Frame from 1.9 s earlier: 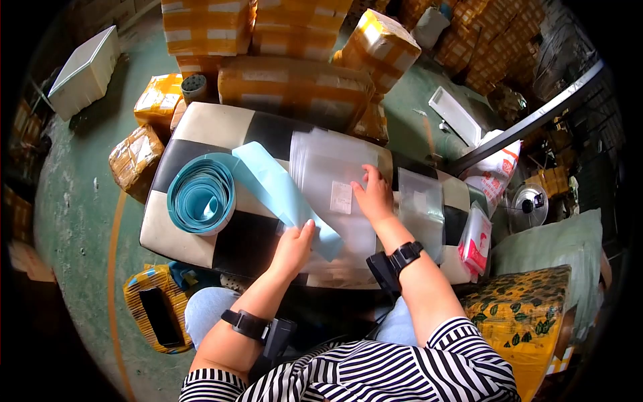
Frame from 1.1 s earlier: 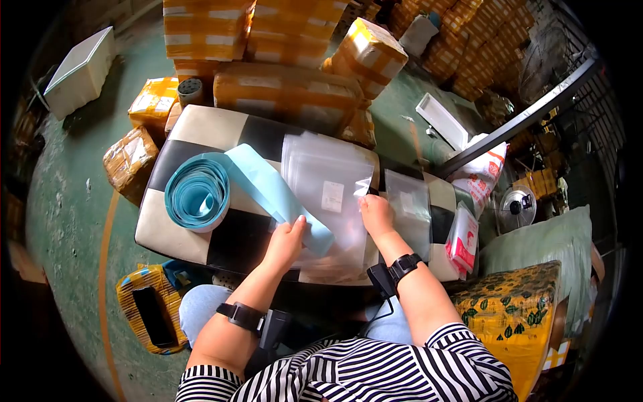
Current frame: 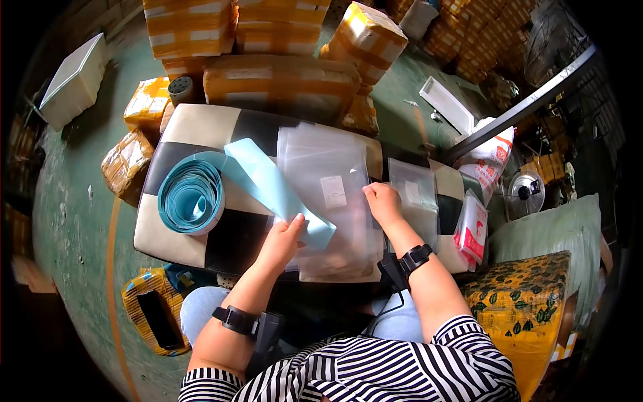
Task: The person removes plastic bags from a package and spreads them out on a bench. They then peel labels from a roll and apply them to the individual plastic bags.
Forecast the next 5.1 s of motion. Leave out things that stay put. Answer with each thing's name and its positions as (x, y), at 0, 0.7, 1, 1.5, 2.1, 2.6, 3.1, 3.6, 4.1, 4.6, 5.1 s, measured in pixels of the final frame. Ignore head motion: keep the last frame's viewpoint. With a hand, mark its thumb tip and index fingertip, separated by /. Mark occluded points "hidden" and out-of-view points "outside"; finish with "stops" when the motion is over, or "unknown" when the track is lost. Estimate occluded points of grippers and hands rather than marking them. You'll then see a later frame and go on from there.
clear plastic bag: (332, 201) (409, 207) stops
white label: hidden hidden hidden (297, 224) (285, 222) (286, 222) (289, 223) (379, 169) (331, 198) stops
left hand: (300, 214)/(308, 221) (295, 208)/(306, 214) (290, 205)/(301, 206) (281, 213)/(298, 224) (268, 204)/(283, 207) (271, 205)/(285, 218) (275, 205)/(288, 214) (245, 197)/(258, 194) (284, 210)/(295, 213) stops
right hand: (367, 187)/(369, 188) (435, 196)/(432, 197) (407, 195)/(410, 179) (296, 207)/(296, 177) (298, 220)/(289, 197) (299, 218)/(294, 208) (301, 218)/(300, 213) (393, 164)/(396, 161) (331, 188)/(338, 183) (329, 190)/(334, 173) (352, 195)/(371, 180)

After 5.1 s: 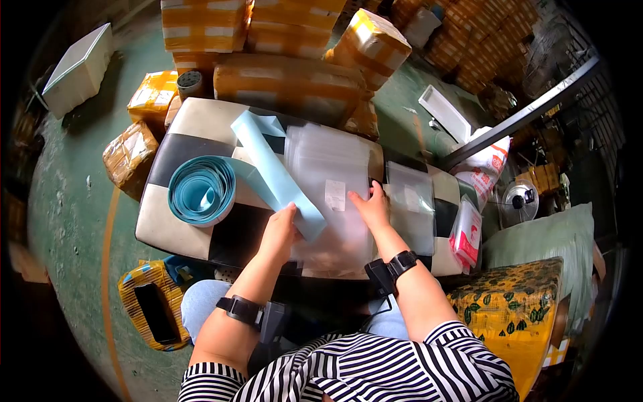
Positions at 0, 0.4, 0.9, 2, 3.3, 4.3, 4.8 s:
clear plastic bag: (333, 199) (333, 199) (330, 199) (408, 208) (410, 202) stops
white label: (336, 195) (336, 195) (329, 194) (412, 198) stops
white label: hidden hidden hidden hidden (299, 218) (328, 188) (325, 187)
left hand: (291, 205)/(302, 208) (289, 204)/(300, 206) (283, 202)/(293, 206) (289, 198)/(298, 199) (282, 196)/(295, 210) (294, 207)/(291, 221) (297, 206)/(294, 222)
right hand: (354, 194)/(373, 181) (335, 217)/(327, 206) (352, 207)/(366, 198) (428, 204)/(437, 199) (312, 221)/(312, 215) (332, 176)/(337, 176) (330, 175)/(338, 171)

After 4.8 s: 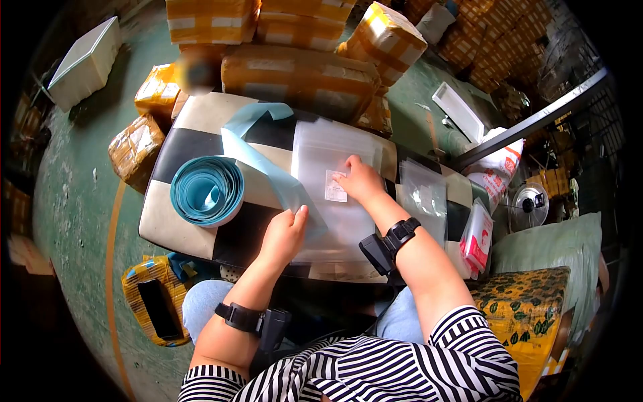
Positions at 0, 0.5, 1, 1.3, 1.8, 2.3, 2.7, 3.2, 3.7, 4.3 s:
clear plastic bag: (337, 193) (337, 193) (347, 196) (423, 187) (421, 211) stops
white label: (336, 186) (336, 185) (351, 186) (422, 169) (423, 185) (423, 203) stops
white label: hidden hidden hidden hidden hidden hidden hidden (297, 226) (302, 232) (346, 183)
right hand: (341, 175)/(350, 170) (347, 192)/(362, 171) (384, 195)/(386, 198) (448, 178)/(445, 180) (416, 196)/(420, 181) (315, 220)/(311, 208) (313, 226)/(318, 199) (316, 222)/(313, 213) (322, 233)/(322, 231) (350, 173)/(355, 173)

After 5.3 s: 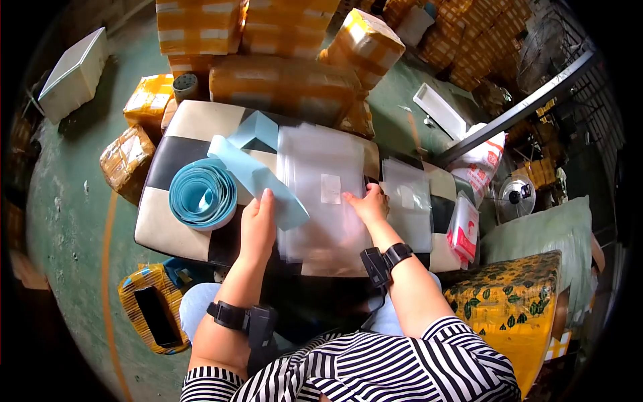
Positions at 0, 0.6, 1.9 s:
clear plastic bag: (325, 197) (405, 187) (429, 227)
white label: (331, 189) (404, 174) (429, 221)
left hand: (265, 190)/(280, 195) (268, 191)/(281, 193) (229, 223)/(220, 201)
right hand: (350, 192)/(369, 184) (431, 173)/(426, 174) (353, 237)/(350, 231)

